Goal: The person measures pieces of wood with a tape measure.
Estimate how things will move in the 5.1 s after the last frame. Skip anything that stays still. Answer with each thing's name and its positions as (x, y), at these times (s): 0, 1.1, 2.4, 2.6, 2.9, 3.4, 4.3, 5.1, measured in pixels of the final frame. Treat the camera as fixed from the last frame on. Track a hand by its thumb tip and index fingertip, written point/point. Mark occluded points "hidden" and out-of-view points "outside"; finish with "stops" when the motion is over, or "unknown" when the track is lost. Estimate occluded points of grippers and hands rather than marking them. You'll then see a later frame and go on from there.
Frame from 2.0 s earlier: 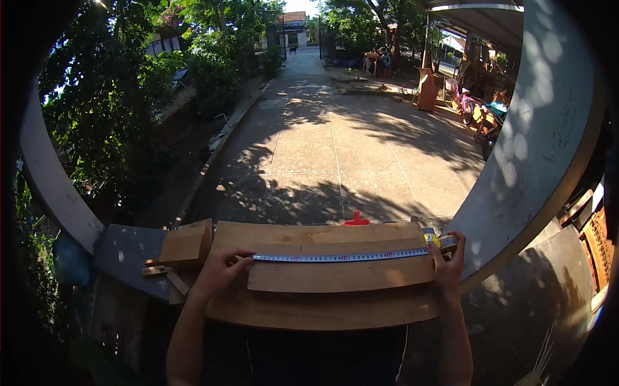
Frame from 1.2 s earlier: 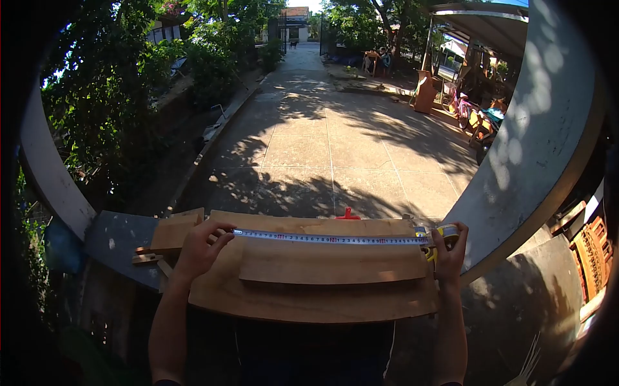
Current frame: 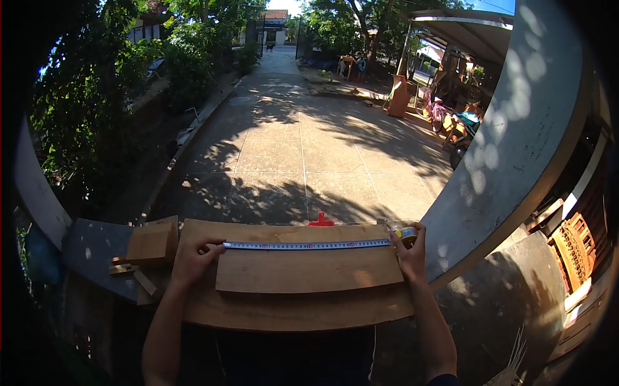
yellow tape measure: (405, 234) (403, 234) (405, 235) (409, 237) (405, 237) (404, 237) (401, 237) (423, 227)
left hand: (222, 249)/(222, 240) (221, 249)/(222, 241) (222, 248)/(221, 242) (220, 251)/(220, 245) (218, 252)/(220, 245) (221, 249)/(220, 246) (222, 251)/(220, 247) (198, 243)/(201, 242)
right hand: (392, 234)/(409, 227) (395, 235)/(411, 225) (398, 235)/(411, 227) (402, 236)/(415, 231) (398, 238)/(410, 232) (398, 237)/(409, 232) (397, 237)/(409, 233) (420, 223)/(427, 220)

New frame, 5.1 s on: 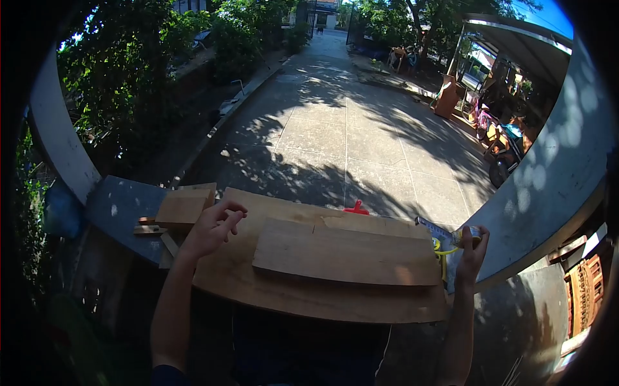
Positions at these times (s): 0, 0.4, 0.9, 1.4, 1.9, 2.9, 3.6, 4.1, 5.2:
yellow tape measure: (467, 234) (445, 265) (455, 281) (448, 280) (449, 300) (438, 282) (477, 258) (470, 257) (465, 253)
thick rectangular wooden plank: (346, 257) (349, 257) (351, 239) stops
left hand: (242, 215)/(244, 214) (257, 228)/(255, 230) (257, 219)/(257, 207) (248, 236)/(245, 215) (290, 306)/(294, 284) (271, 266)/(265, 254) (231, 217)/(229, 206) (247, 220)/(243, 211) (247, 223)/(243, 215)
right hand: (466, 230)/(472, 228) (444, 256)/(445, 264) (452, 253)/(444, 258) (447, 253)/(440, 251) (452, 292)/(444, 283) (415, 291)/(448, 269) (460, 263)/(479, 247) (453, 262)/(473, 246) (452, 255)/(470, 239)

